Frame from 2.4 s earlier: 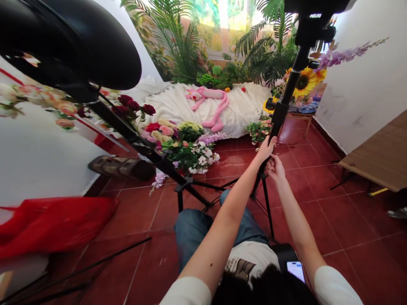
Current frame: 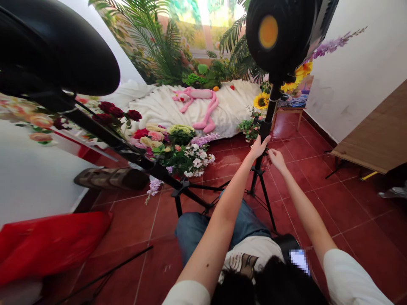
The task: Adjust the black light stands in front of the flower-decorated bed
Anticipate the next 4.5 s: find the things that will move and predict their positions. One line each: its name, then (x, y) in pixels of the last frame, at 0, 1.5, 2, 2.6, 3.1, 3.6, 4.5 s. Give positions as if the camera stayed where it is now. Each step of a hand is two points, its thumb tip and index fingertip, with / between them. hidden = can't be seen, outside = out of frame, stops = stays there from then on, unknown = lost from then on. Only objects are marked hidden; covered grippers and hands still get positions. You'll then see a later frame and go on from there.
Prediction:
black light stand with round reflector lamp: (135, 157) (135, 157) (135, 157) (116, 157) (114, 155) (116, 156) (117, 157)
left hand: (270, 137)/(269, 136) (266, 141)/(266, 137) (187, 171)/(189, 172) (150, 157)/(149, 157) stops
right hand: (265, 149)/(267, 156) (260, 149)/(269, 156) (262, 150)/(270, 157) (247, 159)/(251, 167) (157, 150)/(164, 154) (156, 158)/(156, 160) (157, 153)/(161, 151)

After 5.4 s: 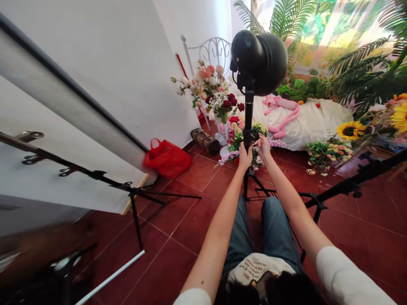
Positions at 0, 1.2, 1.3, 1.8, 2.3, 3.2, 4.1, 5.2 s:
black light stand with round reflector lamp: (247, 136) (247, 115) (247, 115) (248, 114) (248, 114) (247, 114) (246, 114) (284, 144)
left hand: (252, 144)/(249, 141) (247, 144)/(251, 146) (247, 144)/(251, 146) (247, 144)/(250, 145) (247, 144)/(251, 146) (247, 144)/(251, 145) (248, 144)/(250, 145) (365, 174)/(360, 172)
right hand: (258, 135)/(257, 137) (248, 124)/(249, 115) (252, 130)/(252, 121) (254, 146)/(253, 143) (251, 141)/(252, 146) (255, 147)/(254, 141) unknown

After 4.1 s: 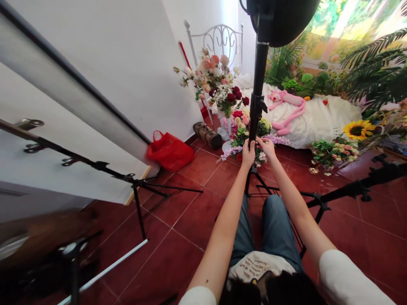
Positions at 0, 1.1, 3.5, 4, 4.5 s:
black light stand with boxy LED light: (383, 174) (392, 173) outside outside outside
black light stand with round reflector lamp: (256, 108) (297, 143) stops
left hand: (253, 141)/(255, 142) (376, 178)/(369, 175) (374, 173)/(369, 179) unknown

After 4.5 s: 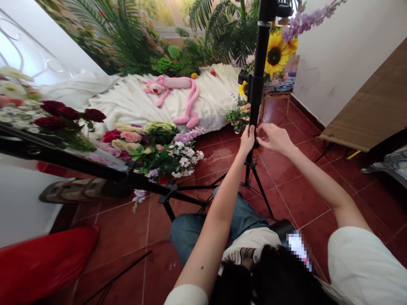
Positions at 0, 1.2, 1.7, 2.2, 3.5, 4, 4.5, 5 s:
black light stand with boxy LED light: (256, 93) (256, 93) (256, 93) (257, 93) (250, 101) stops
black light stand with round reflector lamp: (89, 165) (89, 165) (89, 165) (89, 165) outside outside outside outside
left hand: (252, 125)/(256, 131) (253, 124)/(256, 132) (252, 124)/(256, 131) (252, 124)/(256, 131) (95, 165)/(120, 167) (95, 167)/(122, 169) stops
right hand: (257, 137)/(258, 131) (258, 140)/(266, 149) (251, 145)/(258, 146) (249, 139)/(262, 149) (204, 162)/(216, 167) (124, 159)/(146, 168) unknown

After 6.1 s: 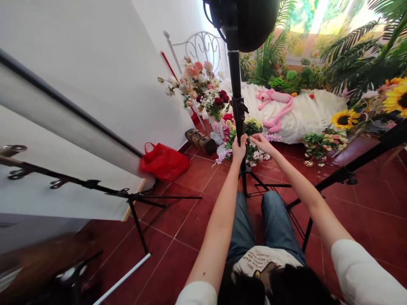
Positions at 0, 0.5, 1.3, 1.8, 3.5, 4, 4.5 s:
black light stand with round reflector lamp: (238, 110) (239, 107) (241, 131) stops
left hand: (243, 134)/(246, 140) (241, 135)/(245, 138) (249, 146)/(243, 146) stops

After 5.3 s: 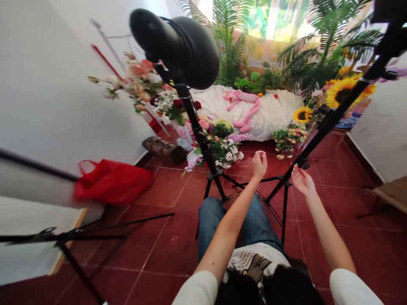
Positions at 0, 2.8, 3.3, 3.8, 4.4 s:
black light stand with boxy LED light: (328, 124) (316, 143) (311, 146) stops
left hand: (264, 154)/(264, 154) (299, 139)/(310, 148) stops
right hand: (297, 170)/(295, 165) (305, 132)/(308, 130) (304, 163)/(312, 167) (306, 165)/(307, 173) (304, 159)/(309, 172)

